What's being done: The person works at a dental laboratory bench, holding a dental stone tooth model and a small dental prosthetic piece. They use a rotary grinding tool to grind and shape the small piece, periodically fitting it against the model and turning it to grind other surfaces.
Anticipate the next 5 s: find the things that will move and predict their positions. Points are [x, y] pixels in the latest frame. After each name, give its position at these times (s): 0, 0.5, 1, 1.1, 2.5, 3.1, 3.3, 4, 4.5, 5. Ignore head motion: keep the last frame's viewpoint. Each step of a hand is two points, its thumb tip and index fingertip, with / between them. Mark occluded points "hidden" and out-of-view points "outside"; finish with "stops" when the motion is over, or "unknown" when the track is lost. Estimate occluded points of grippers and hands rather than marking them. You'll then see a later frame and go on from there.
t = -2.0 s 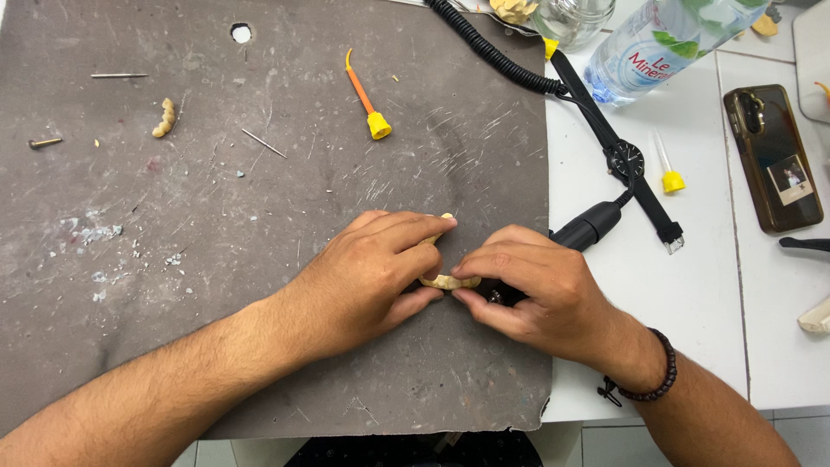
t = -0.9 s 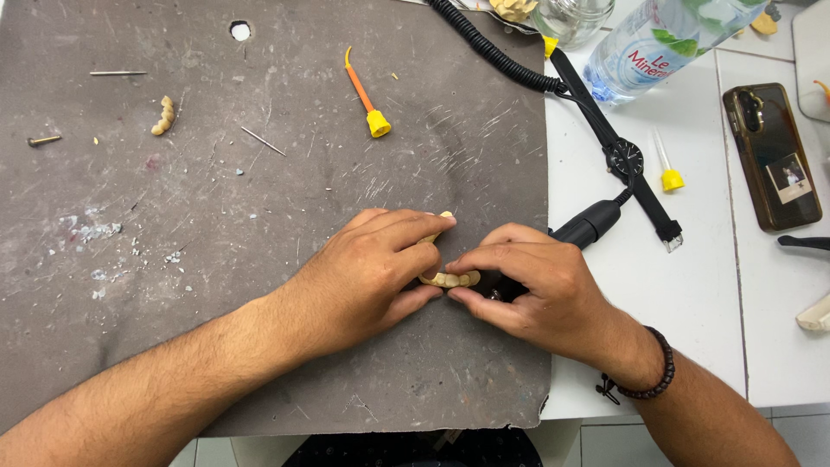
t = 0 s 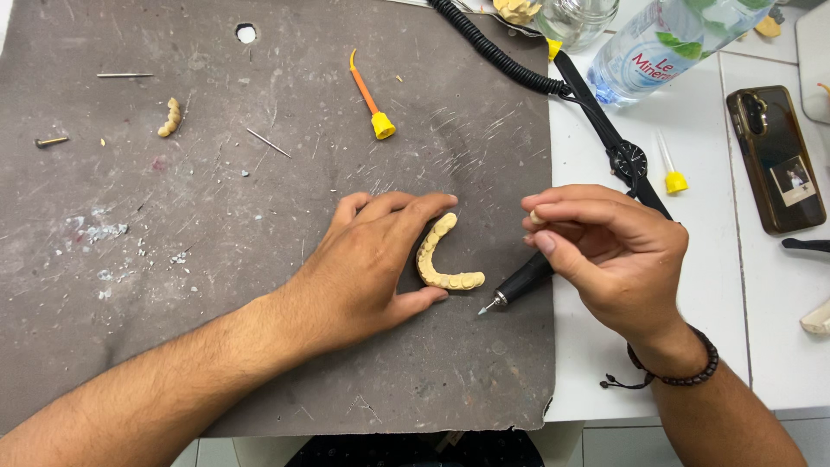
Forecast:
yellow horseshoe-shaped dental stone model: [428, 263] [430, 265] [429, 264] [430, 264] [447, 260] [439, 277] [438, 278] [440, 282] [438, 302] [430, 256]
small ivory dental crown: [536, 217] [527, 228] [502, 256] [496, 260] [471, 263] [459, 286] [460, 286] [462, 288] [453, 307] [449, 275]
left hand: [435, 300]/[450, 202] [440, 304]/[464, 203] [438, 303]/[460, 201] [440, 304]/[461, 202] [453, 284]/[444, 239] [445, 306]/[433, 271] [444, 308]/[432, 272] [444, 310]/[435, 274] [433, 330]/[434, 285] [431, 306]/[431, 233]
right hand: [541, 237]/[544, 213] [534, 239]/[539, 217] [512, 266]/[510, 247] [506, 270]/[504, 251] [482, 292]/[479, 261] [471, 298]/[475, 286] [469, 301]/[471, 287] [467, 308]/[470, 274] [478, 331]/[475, 294] [486, 278]/[490, 251]

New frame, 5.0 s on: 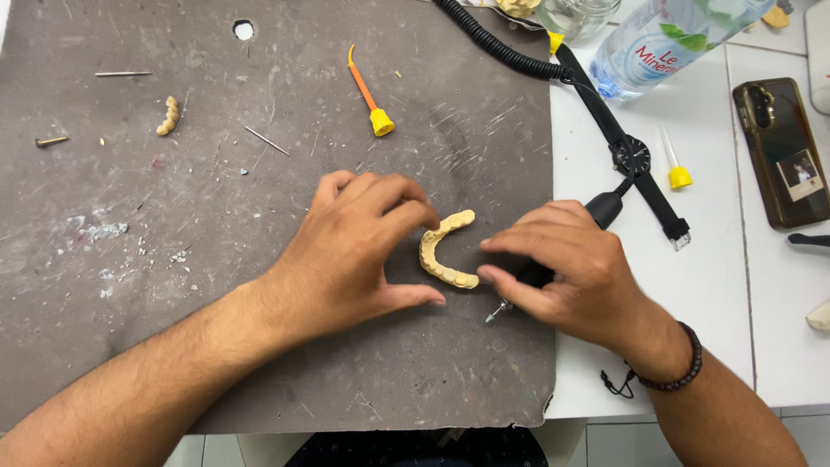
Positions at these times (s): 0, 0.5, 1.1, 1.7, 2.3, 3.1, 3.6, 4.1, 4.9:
yellow horseshoe-shaped dental stone model: [429, 256] [429, 256] [415, 278] [415, 301] stops
small ivory dental crown: [449, 275] [449, 275] [433, 290] [426, 306] [427, 307] [453, 282] [432, 302] stops
left hand: [433, 303]/[433, 231] [301, 33]/outside [399, 318]/[407, 274] [400, 328]/[398, 298] [401, 330]/[401, 301] stops
right hand: [488, 275]/[492, 248] [498, 197]/[495, 169] [459, 301]/[425, 220] [440, 332]/[430, 299] [441, 330]/[434, 302] [473, 297]/[464, 276] [444, 328]/[440, 305] [437, 331]/[443, 314] [443, 332]/[442, 315]

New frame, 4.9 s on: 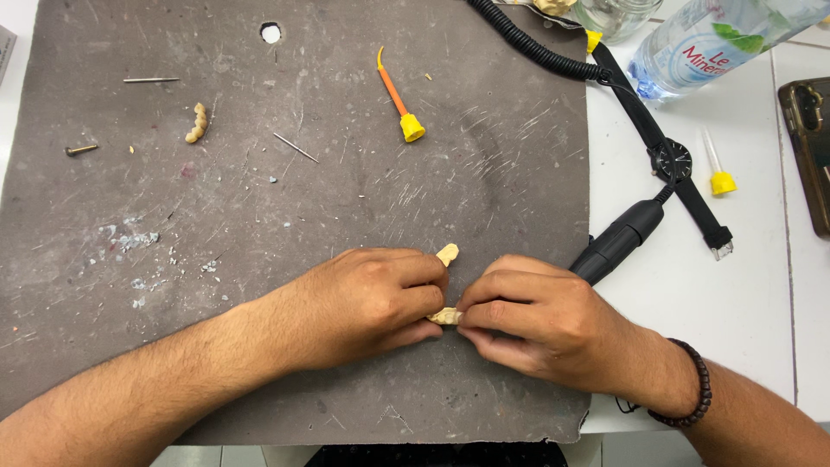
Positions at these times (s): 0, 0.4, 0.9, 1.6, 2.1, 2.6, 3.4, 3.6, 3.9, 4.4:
yellow horseshoe-shaped dental stone model: [445, 313] [445, 313] [448, 310] [454, 279] [447, 266] [440, 266] [450, 273] [445, 273] [436, 259] [438, 249]
small ivory dental crown: [459, 317] [460, 315] [461, 312] [466, 272] [460, 290] [454, 295] [461, 271] [459, 275] [455, 279] [453, 284]
left hand: [428, 340]/[429, 310] [430, 341]/[429, 314] [435, 339]/[433, 307] [444, 305]/[452, 276] [427, 305]/[443, 294] [419, 314]/[437, 302] [436, 302]/[448, 271] [432, 298]/[455, 270] [440, 290]/[459, 263] [442, 299]/[460, 273]
right hand: [469, 340]/[468, 323] [465, 338]/[467, 321] [476, 340]/[469, 305] [484, 301]/[474, 262] [479, 325]/[466, 291] [466, 317]/[463, 294] [478, 289]/[481, 255] [471, 296]/[469, 263] [461, 300]/[461, 272] [458, 307]/[461, 285]

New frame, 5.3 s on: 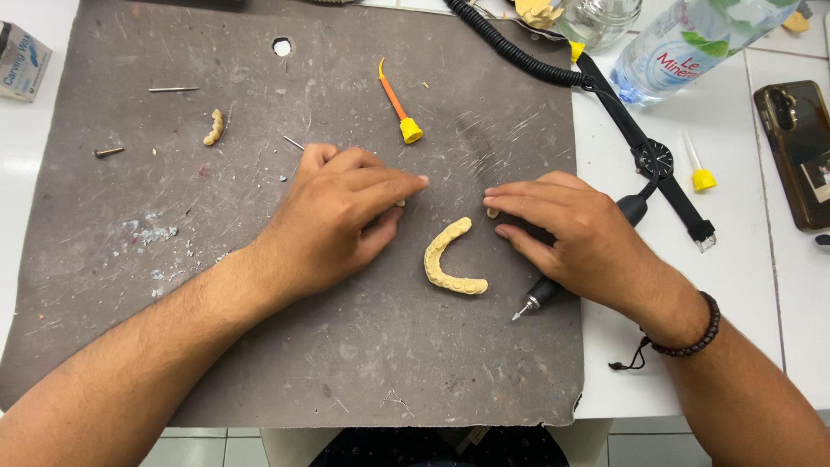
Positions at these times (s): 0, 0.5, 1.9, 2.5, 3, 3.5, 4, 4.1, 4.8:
yellow horseshoe-shaped dental stone model: [433, 262] [445, 261] [447, 263] [451, 265] [456, 261] [458, 262] [471, 271] [470, 268] [482, 283]
small ivory dental crown: [493, 211] [514, 222] [461, 264] [462, 264] [465, 257] [465, 256] [477, 263] [477, 260] hidden
left hand: [393, 219]/[421, 185] [429, 282]/[440, 265] [433, 285]/[444, 266] [440, 287]/[449, 264] [441, 279]/[455, 253] [445, 282]/[456, 256] [448, 294]/[469, 263] [453, 297]/[472, 258] [455, 315]/[486, 283]
right hand: [501, 233]/[490, 202] [534, 221]/[512, 210] [471, 278]/[468, 265] [477, 286]/[471, 266] [482, 282]/[477, 252] [476, 283]/[474, 251] [491, 291]/[504, 240] [493, 289]/[505, 238] [495, 305]/[517, 269]

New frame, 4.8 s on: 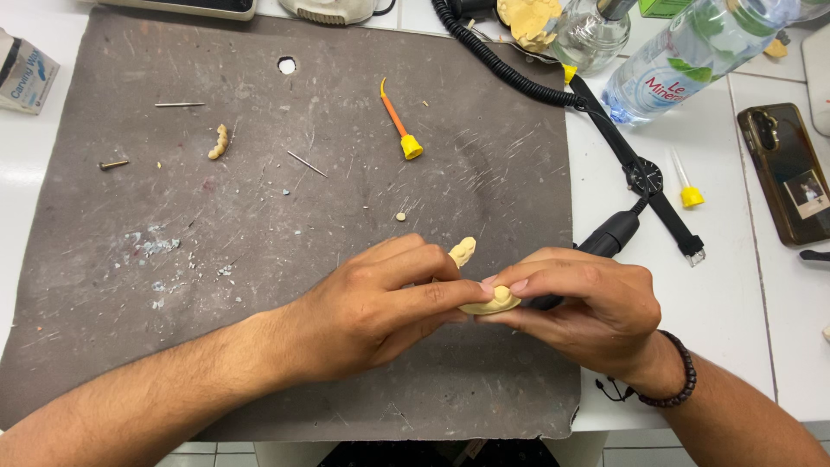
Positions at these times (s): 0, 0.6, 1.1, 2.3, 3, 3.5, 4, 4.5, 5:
yellow horseshoe-shaped dental stone model: [480, 296] [452, 233] [470, 237] [454, 323] [449, 294] [455, 311] [451, 302] [456, 288] [474, 349]
left hand: [453, 327]/[483, 296] outside/[200, 59] [451, 291]/[476, 230] [448, 341]/[460, 311] [447, 328]/[460, 245] [456, 352]/[470, 274] [453, 344]/[468, 269] [447, 320]/[450, 288] [446, 375]/[439, 379]
right hand: [492, 318]/[514, 282] [498, 256]/[497, 238] [497, 257]/[501, 229] [483, 344]/[487, 294] [488, 322]/[501, 298] [496, 332]/[503, 312] [492, 321]/[494, 305] [494, 339]/[492, 279] [491, 356]/[490, 305]

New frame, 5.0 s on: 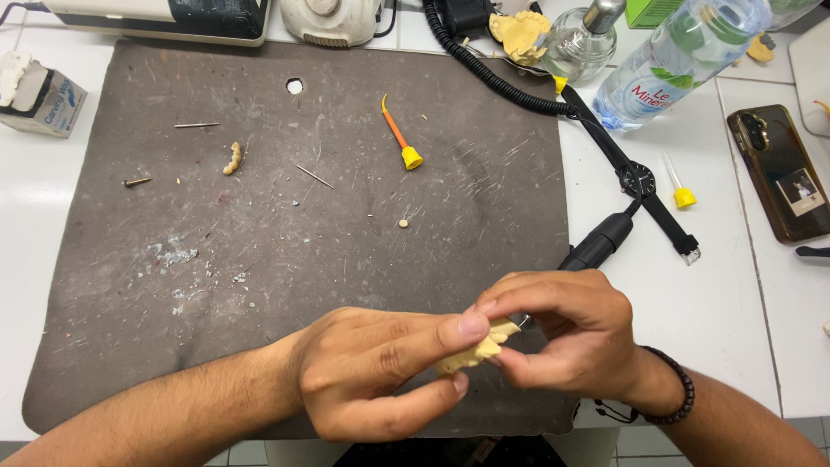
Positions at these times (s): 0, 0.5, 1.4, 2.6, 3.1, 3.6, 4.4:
yellow horseshoe-shaped dental stone model: [477, 349] [494, 378] [459, 295] [464, 300] [464, 302] [467, 304] [470, 321]
left hand: [451, 373]/[444, 377] [447, 367]/[438, 388] [452, 324]/[458, 283] [453, 328]/[464, 288] [454, 329]/[464, 291] [458, 334]/[468, 302] [462, 350]/[473, 302]
right hand: [495, 357]/[492, 307] [488, 373]/[493, 328] [486, 305]/[473, 289] [488, 317]/[482, 301] [487, 317]/[480, 301] [487, 323]/[482, 308] [497, 340]/[490, 316]

